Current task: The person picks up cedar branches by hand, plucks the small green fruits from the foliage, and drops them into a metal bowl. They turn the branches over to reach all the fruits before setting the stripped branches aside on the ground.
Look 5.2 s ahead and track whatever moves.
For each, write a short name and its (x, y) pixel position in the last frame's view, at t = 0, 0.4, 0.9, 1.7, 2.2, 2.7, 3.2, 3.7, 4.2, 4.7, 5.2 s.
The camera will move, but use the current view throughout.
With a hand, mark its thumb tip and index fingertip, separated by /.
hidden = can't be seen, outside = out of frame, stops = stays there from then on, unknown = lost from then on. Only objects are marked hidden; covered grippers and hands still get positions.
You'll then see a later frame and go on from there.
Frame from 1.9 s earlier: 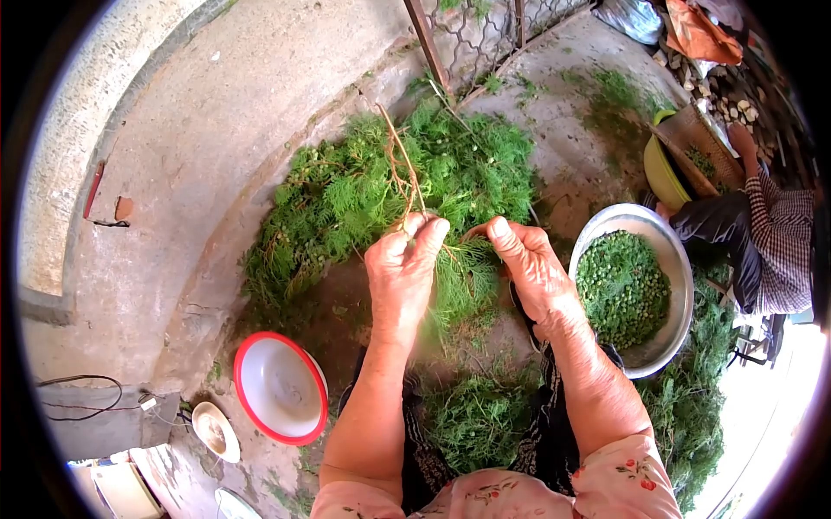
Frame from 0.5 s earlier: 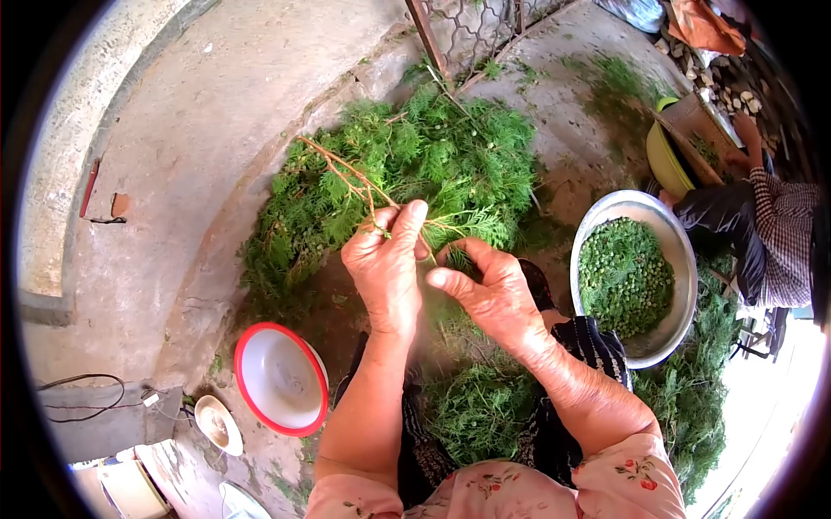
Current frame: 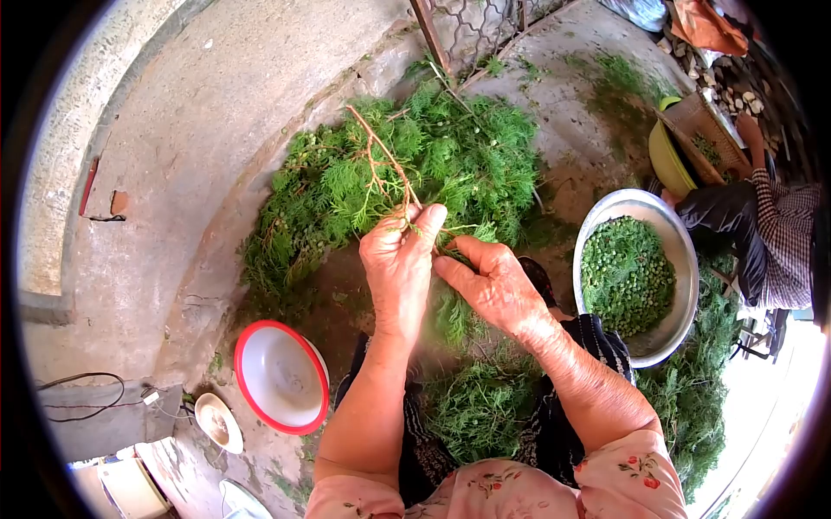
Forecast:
small cedar branch with thin reddish stem: (422, 231) (415, 237) (368, 235) (412, 237) (422, 255) (457, 262) (446, 259) (413, 247) (468, 263) (515, 255) hidden
left hand: (435, 210)/(433, 217) (418, 212)/(418, 219) (338, 192)/(348, 205) (389, 198)/(397, 209) (391, 210)/(403, 222) (424, 218)/(430, 231) (391, 208)/(398, 220) (368, 203)/(379, 207) (456, 219)/(457, 219) (497, 248)/(491, 248) (432, 250)/(427, 251)
right hand: (442, 265)/(460, 269) (444, 283)/(448, 289) (420, 400)/(426, 404) (428, 289)/(429, 286) (444, 331)/(445, 352) (480, 347)/(484, 364) (509, 353)/(511, 366) (686, 237)/(690, 222) (650, 223)/(645, 217) (536, 263)/(533, 247) (505, 387)/(505, 377)

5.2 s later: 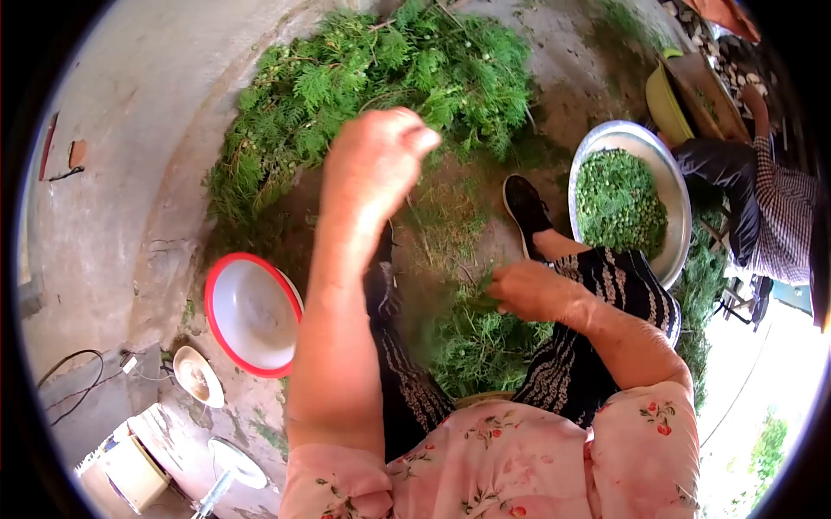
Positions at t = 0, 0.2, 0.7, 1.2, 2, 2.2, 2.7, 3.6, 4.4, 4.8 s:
bushy cedar branch with green fruits and pale stem: hidden (389, 151) (389, 151) (389, 151) (389, 151) (389, 151) (426, 174) (396, 365) (475, 400) (467, 392)
left hand: (432, 135)/(423, 139) (506, 221)/(498, 221) (503, 242)/(501, 237) (479, 253)/(477, 232) (452, 250)/(444, 232) (461, 259)/(456, 243) (474, 241)/(470, 252) (439, 425)/(416, 391) (439, 429)/(433, 381) (374, 442)/(323, 419)
right hand: (505, 311)/(504, 299) (491, 272)/(491, 268) (413, 246)/(413, 234) (363, 224)/(370, 202) (376, 217)/(379, 210) (388, 201)/(390, 205) (451, 229)/(457, 233) (452, 457)/(462, 449) (534, 447)/(529, 447) (508, 432)/(497, 422)

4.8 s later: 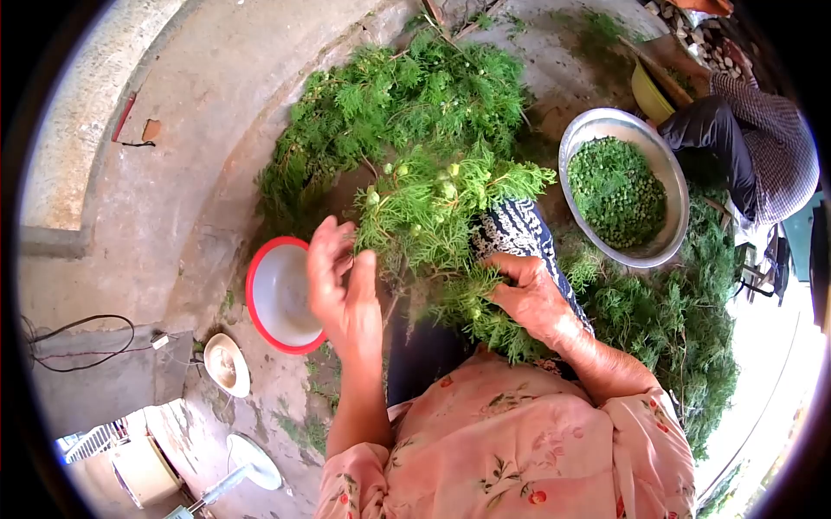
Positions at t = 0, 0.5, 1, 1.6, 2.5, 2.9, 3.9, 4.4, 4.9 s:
bushy cedar branch with green fruits and pale stem: (441, 227) (434, 210) (442, 223) (432, 221) (441, 221) (444, 226) (440, 227) stops
left hand: (367, 252)/(335, 222) (426, 264)/(426, 256) (436, 276)/(428, 261) (430, 259)/(431, 254) (426, 236)/(430, 242) (433, 238)/(433, 237) (450, 261)/(447, 250) (450, 265)/(443, 254) (455, 266)/(450, 255)
right hand: (489, 291)/(478, 282) (452, 301)/(457, 289) (491, 261)/(481, 244) (455, 280)/(469, 275) (598, 273)/(588, 283) (598, 217)/(601, 200) (484, 283)/(475, 254) (485, 282)/(470, 254) (472, 289)/(471, 266)

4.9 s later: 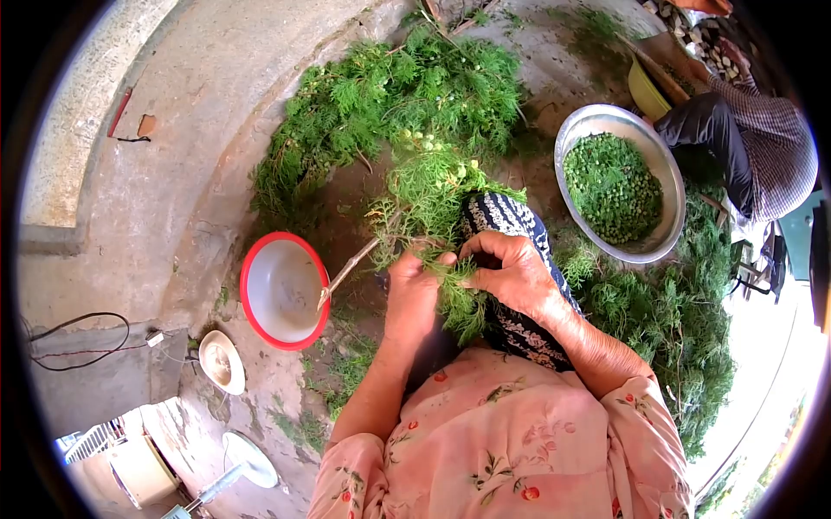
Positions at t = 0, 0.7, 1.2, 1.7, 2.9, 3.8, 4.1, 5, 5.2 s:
left hand: (451, 258)/(445, 247) (450, 251)/(452, 248) (452, 248)/(451, 239) (450, 248)/(453, 240) (444, 241)/(442, 238) (437, 234)/(445, 232) (435, 239)/(440, 223) (436, 247)/(443, 233) (431, 249)/(435, 234)
right hand: (468, 281)/(466, 258) (484, 241)/(477, 238) (465, 274)/(464, 249) (462, 285)/(467, 261) (469, 288)/(467, 260) (476, 296)/(472, 292) (453, 293)/(444, 267) (448, 265)/(454, 252) (460, 256)/(472, 261)

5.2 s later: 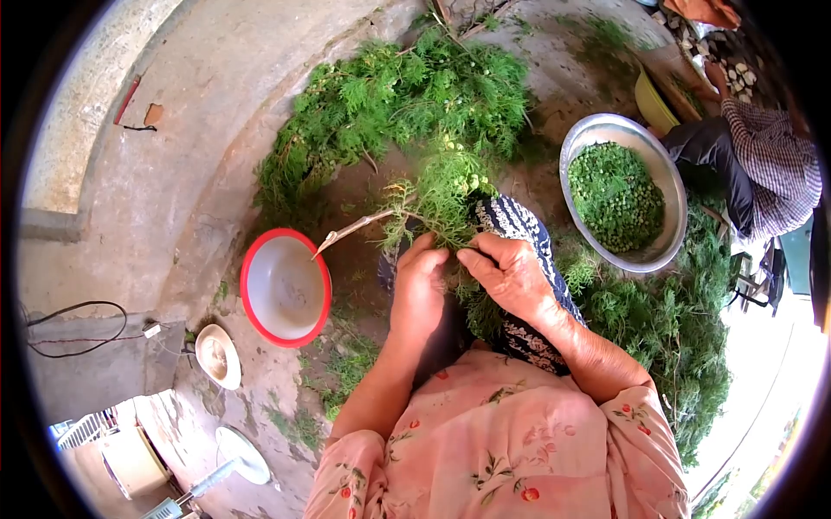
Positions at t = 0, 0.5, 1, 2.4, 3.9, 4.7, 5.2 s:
bushy cedar branch with green fruits and pale stem: (444, 208) (454, 213) (450, 223) stops
left hand: (439, 251)/(443, 236) (446, 229)/(461, 248) (427, 227)/(437, 230) (406, 228)/(426, 240) (425, 228)/(436, 239) (418, 225)/(431, 240) (417, 223)/(428, 229)
right hand: (468, 258)/(480, 263) (463, 321)/(474, 324) (661, 183)/(668, 167) (480, 254)/(471, 251) (441, 301)/(457, 265) (481, 295)/(485, 310) (647, 183)/(666, 164)

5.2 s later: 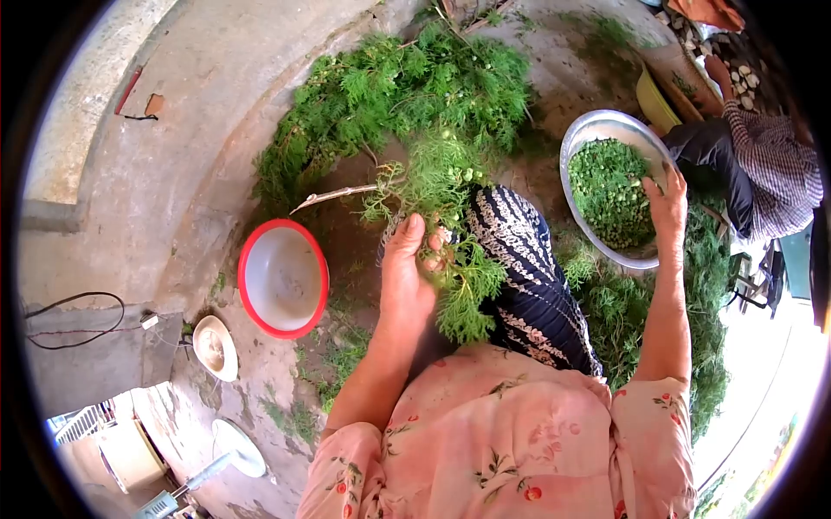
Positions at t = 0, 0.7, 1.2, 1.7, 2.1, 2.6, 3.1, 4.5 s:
left hand: (415, 210)/(426, 217) (408, 215)/(414, 217) (422, 214)/(428, 219) (439, 221)/(449, 225) (434, 216)/(446, 223) (444, 223)/(448, 230) (435, 218)/(441, 229) (409, 208)/(421, 216)
right hand: (647, 178)/(667, 160) (464, 276)/(462, 266) (459, 280)/(466, 276) (476, 308)/(469, 295) (482, 306)/(470, 304) (455, 279)/(469, 287) (480, 310)/(471, 306) (494, 329)/(495, 333)

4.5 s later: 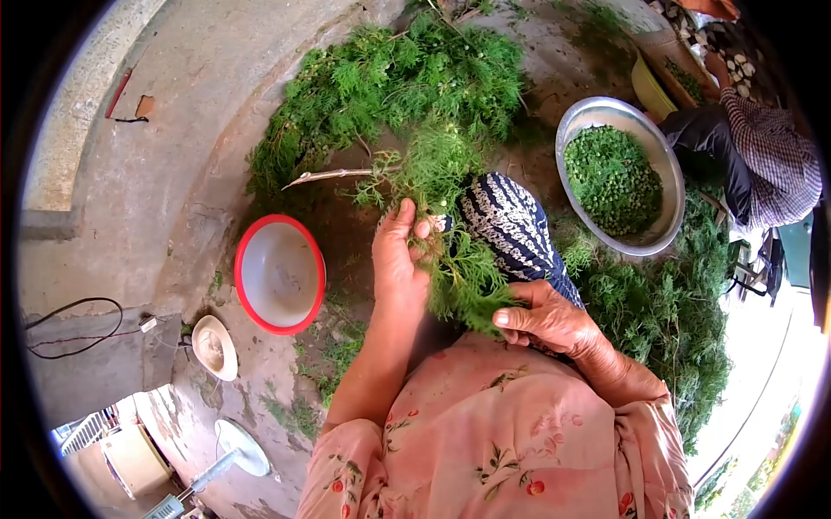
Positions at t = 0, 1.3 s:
left hand: (403, 197)/(415, 205) (382, 186)/(394, 193)
right hand: (493, 318)/(495, 322) (500, 281)/(490, 287)

